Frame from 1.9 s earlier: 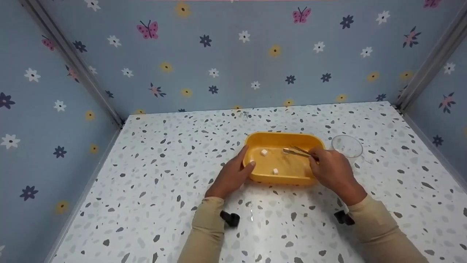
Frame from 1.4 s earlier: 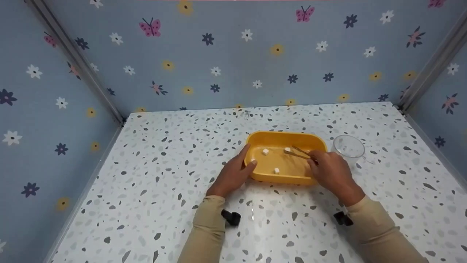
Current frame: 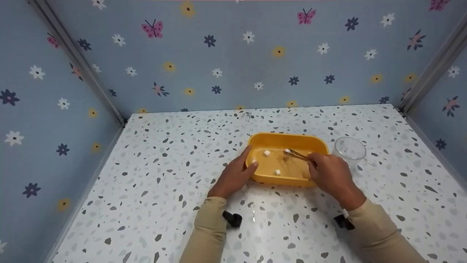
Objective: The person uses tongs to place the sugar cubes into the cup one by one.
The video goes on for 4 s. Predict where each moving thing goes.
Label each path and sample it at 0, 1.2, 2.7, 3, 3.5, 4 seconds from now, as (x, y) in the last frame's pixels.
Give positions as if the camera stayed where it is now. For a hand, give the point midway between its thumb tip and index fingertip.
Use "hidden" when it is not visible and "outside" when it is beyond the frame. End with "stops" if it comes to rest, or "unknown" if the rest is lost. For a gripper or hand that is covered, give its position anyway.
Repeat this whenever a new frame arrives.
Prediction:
metal tongs: (300, 156) (310, 150) (342, 141) (350, 141) (360, 146) (354, 153)
white sugar cube: (287, 150) (296, 144) (327, 135) (335, 135) (346, 141) hidden
right hand: (302, 157) (314, 151) (350, 143) (362, 144) (368, 148) (363, 154)

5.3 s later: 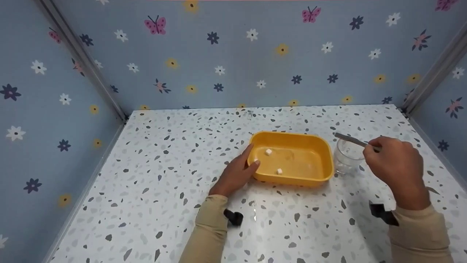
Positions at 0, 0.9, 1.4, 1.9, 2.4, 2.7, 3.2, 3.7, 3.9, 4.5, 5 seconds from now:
metal tongs: (353, 140) (320, 151) (306, 159) (294, 169) (293, 172) (293, 171) (292, 169) (293, 166) (295, 165) (299, 165) (305, 160)
white sugar cube: (279, 171) (279, 171) (279, 171) (279, 171) (279, 171) (279, 170) (278, 167) (280, 163) (282, 161) (288, 164) (294, 158)
right hand: (364, 144) (328, 152) (313, 159) (300, 167) (296, 169) (296, 170) (297, 169) (300, 167) (302, 166) (304, 166) (311, 161)

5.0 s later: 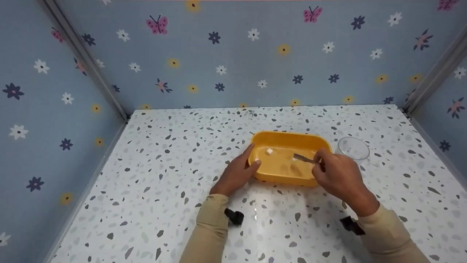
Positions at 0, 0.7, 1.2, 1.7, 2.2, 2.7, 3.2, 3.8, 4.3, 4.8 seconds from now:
metal tongs: (306, 159) (320, 151) (316, 154) (308, 157) (308, 155) (305, 156) (306, 158) (305, 159) (307, 154) (313, 150)
white sugar cube: (295, 158) (306, 149) (293, 151) (293, 151) (293, 151) (293, 151) (293, 151) (291, 151) (293, 147) (299, 143)
right hand: (312, 160) (328, 153) (323, 155) (314, 158) (311, 156) (307, 159) (310, 159) (308, 162) (311, 157) (318, 153)

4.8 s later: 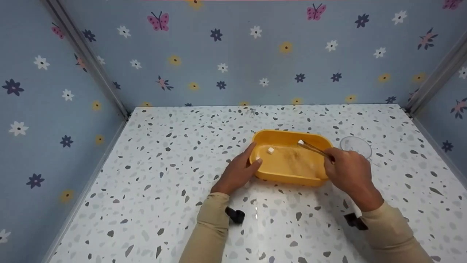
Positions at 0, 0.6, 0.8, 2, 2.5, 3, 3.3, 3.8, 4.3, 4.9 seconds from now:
metal tongs: (314, 149) (328, 146) (334, 143) (366, 149) (363, 153) (361, 147) (363, 141) (325, 145) (312, 155) (300, 154)
white sugar cube: (301, 142) (313, 139) (318, 136) (352, 147) hidden hidden hidden hidden hidden hidden
right hand: (320, 152) (334, 148) (341, 146) (379, 151) (371, 154) (377, 155) (374, 146) (333, 146) (317, 154) (303, 155)

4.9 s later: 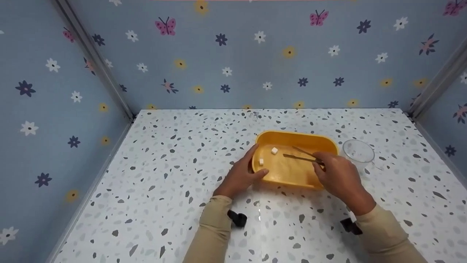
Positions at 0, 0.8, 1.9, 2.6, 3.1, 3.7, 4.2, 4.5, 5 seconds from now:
metal tongs: (303, 156) (290, 156) (288, 156) (290, 156) (291, 157) (293, 157) stops
right hand: (306, 158) (294, 158) (292, 161) (294, 159) (295, 160) (297, 159) (297, 160) (299, 160) (301, 159)

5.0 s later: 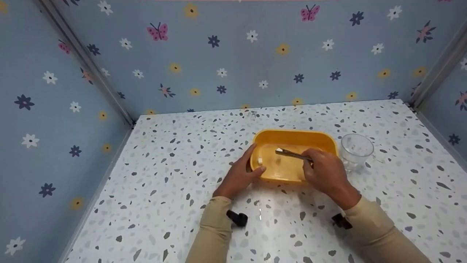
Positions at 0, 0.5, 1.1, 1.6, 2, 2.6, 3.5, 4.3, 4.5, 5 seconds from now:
metal tongs: (293, 154) (295, 154) (298, 154) (300, 152) (302, 152) (306, 151) (320, 142) (343, 132) (352, 131) (365, 130)
white sugar cube: (279, 150) (282, 150) (283, 150) (286, 148) (287, 147) (290, 146) (302, 137) (326, 127) (335, 126) hidden
right hand: (299, 156) (301, 155) (304, 154) (307, 152) (307, 151) (312, 150) (328, 141) (355, 133) (365, 131) (380, 130)

